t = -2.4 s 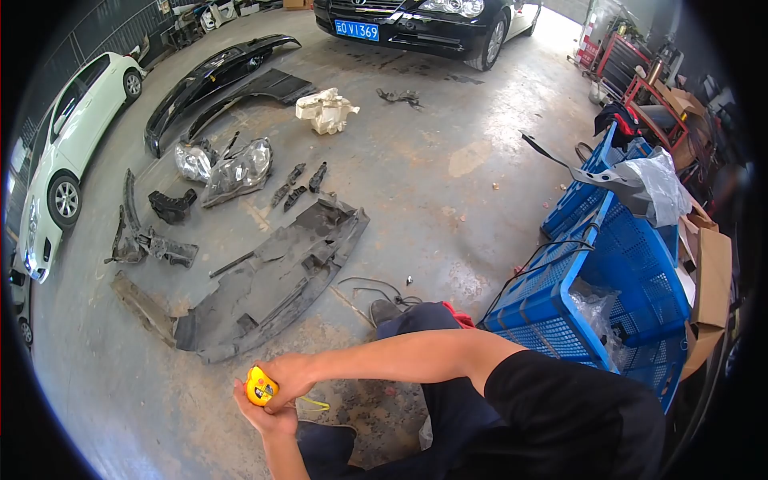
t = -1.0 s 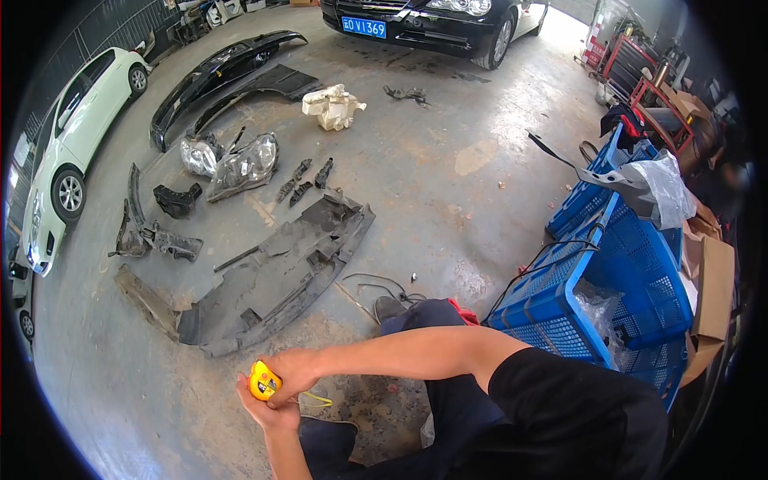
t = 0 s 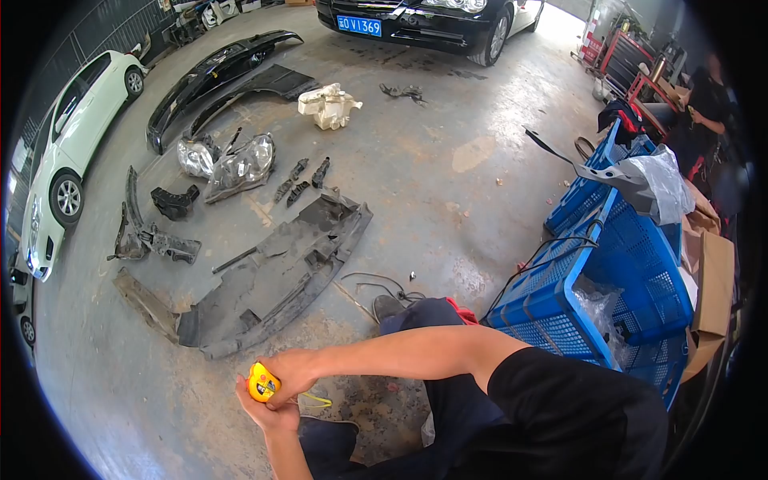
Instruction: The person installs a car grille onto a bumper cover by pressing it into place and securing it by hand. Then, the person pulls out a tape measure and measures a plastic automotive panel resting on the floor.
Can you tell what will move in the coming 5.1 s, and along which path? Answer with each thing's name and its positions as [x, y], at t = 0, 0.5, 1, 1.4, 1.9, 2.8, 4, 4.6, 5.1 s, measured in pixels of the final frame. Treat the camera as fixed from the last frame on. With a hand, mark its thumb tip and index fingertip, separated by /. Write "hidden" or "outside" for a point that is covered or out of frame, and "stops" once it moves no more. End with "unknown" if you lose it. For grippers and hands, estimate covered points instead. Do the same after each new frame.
yellow tape measure: [263, 383] [263, 382] [263, 382] [263, 382] [262, 383] [263, 382] [265, 373] [215, 404] [207, 401]
right hand: [276, 408]/[265, 366] [276, 409]/[267, 369] [276, 410]/[267, 369] [276, 410]/[266, 368] [276, 411]/[266, 368] [277, 410]/[266, 369] [249, 286]/[236, 301] [358, 166]/[334, 162] [353, 165]/[330, 168]

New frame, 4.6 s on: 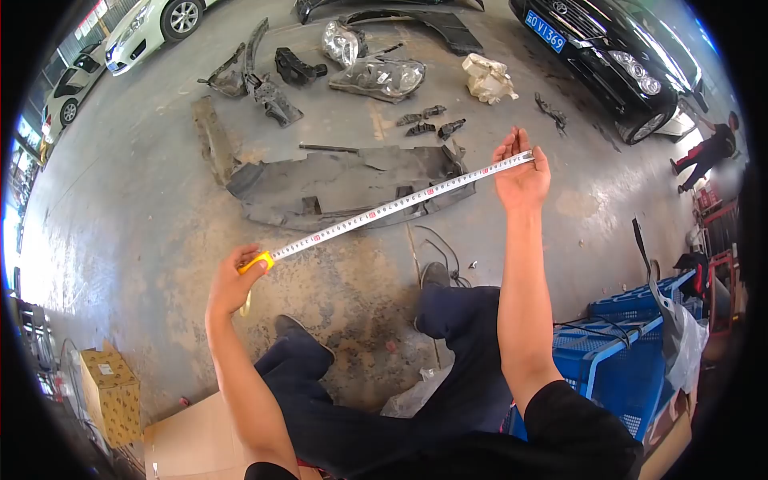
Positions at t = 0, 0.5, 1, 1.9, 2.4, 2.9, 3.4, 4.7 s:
yellow tape measure: [257, 264] [249, 256] [238, 246] [311, 261] [259, 279] [249, 261] [220, 262] [217, 248]
left hand: [265, 265]/[261, 250] [263, 253]/[245, 236] [250, 243]/[226, 227] [301, 256]/[297, 234] [249, 272]/[250, 258] [250, 254]/[238, 243] [218, 252]/[199, 246] [220, 241]/[196, 226]
right hand: [536, 148]/[521, 131] [532, 145]/[514, 133] [504, 140]/[486, 136] [356, 219]/[358, 231] [486, 140]/[476, 147] [489, 141]/[480, 145] [487, 145]/[483, 143] [478, 154]/[490, 144]

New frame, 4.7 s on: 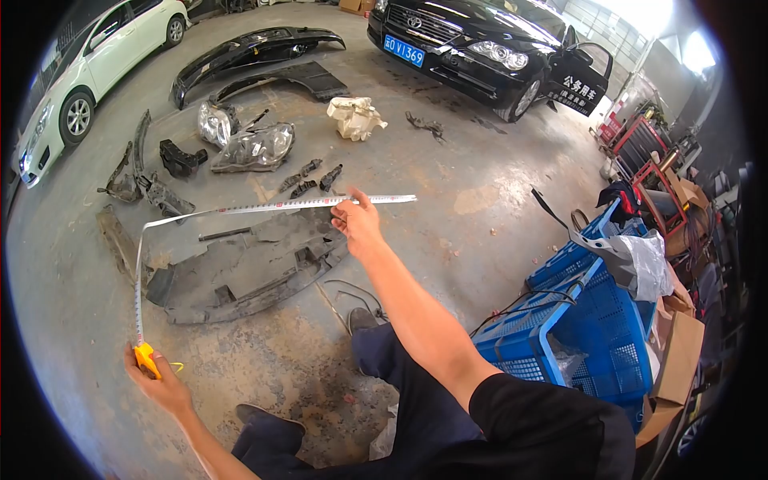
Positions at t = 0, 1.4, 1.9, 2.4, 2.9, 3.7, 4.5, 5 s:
yellow tape measure: [146, 359] [184, 351] [184, 350] [184, 351] [185, 351] [182, 351] [180, 350] [176, 354]
left hand: [149, 352]/[126, 343] [197, 348]/[160, 334] [198, 348]/[167, 336] [198, 349]/[168, 337] [199, 349]/[168, 337] [196, 348]/[165, 336] [191, 349]/[162, 336] [185, 351]/[160, 337]
right hand: [340, 203]/[352, 188] [261, 292]/[265, 284] stops

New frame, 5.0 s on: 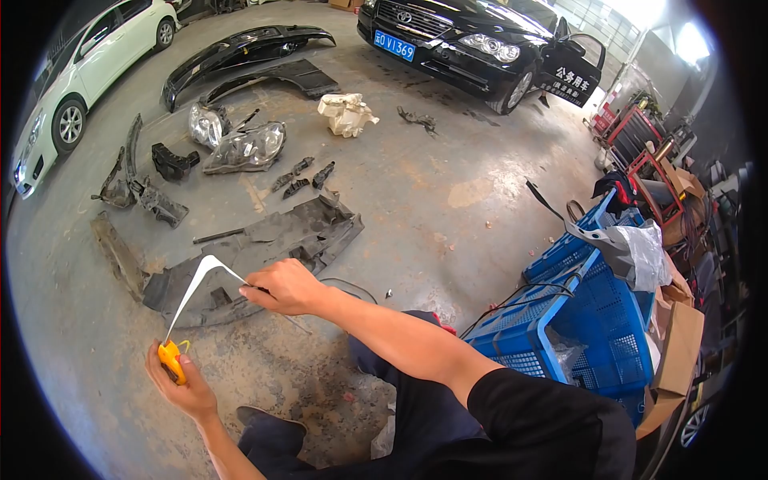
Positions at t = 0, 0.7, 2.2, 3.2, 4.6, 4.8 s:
yellow tape measure: [170, 360] [168, 365] [164, 367] [175, 364] [183, 371] [184, 372]
left hand: [179, 357]/[154, 344] [172, 358]/[153, 348] [167, 360]/[138, 347] [179, 359]/[168, 348] [188, 364]/[185, 364] [188, 365]/[186, 364]
right hand: [247, 292]/[255, 290] [246, 291]/[254, 289] [247, 294]/[256, 291] [261, 287]/[243, 275] [295, 254]/[291, 253] [293, 252]/[289, 251]

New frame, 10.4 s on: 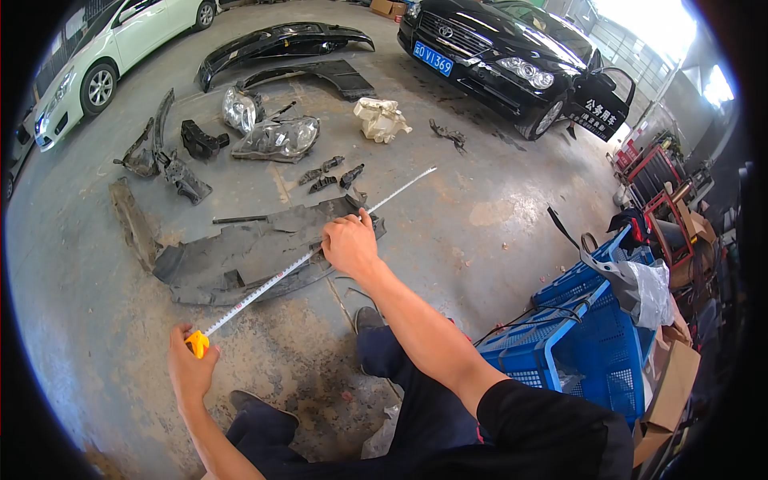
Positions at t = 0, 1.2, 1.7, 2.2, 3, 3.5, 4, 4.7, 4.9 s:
yellow tape measure: [197, 344] [199, 336] [202, 334] [202, 335] [249, 341] [256, 294] [211, 349] [236, 360] [226, 344]
left hand: [212, 349]/[191, 330] [191, 322]/[184, 319] [190, 323]/[184, 319] [189, 323]/[185, 320] [240, 324]/[234, 313] [218, 318]/[207, 308] [198, 319]/[199, 311] [202, 320]/[206, 317] [201, 319]/[208, 318]
right hand: [330, 241]/[333, 241] [309, 270]/[312, 267] [300, 292]/[296, 282] [299, 298]/[291, 272] [264, 350]/[259, 325] [261, 293]/[277, 292] [284, 315]/[291, 302] [287, 316]/[292, 304] [284, 318]/[286, 303]

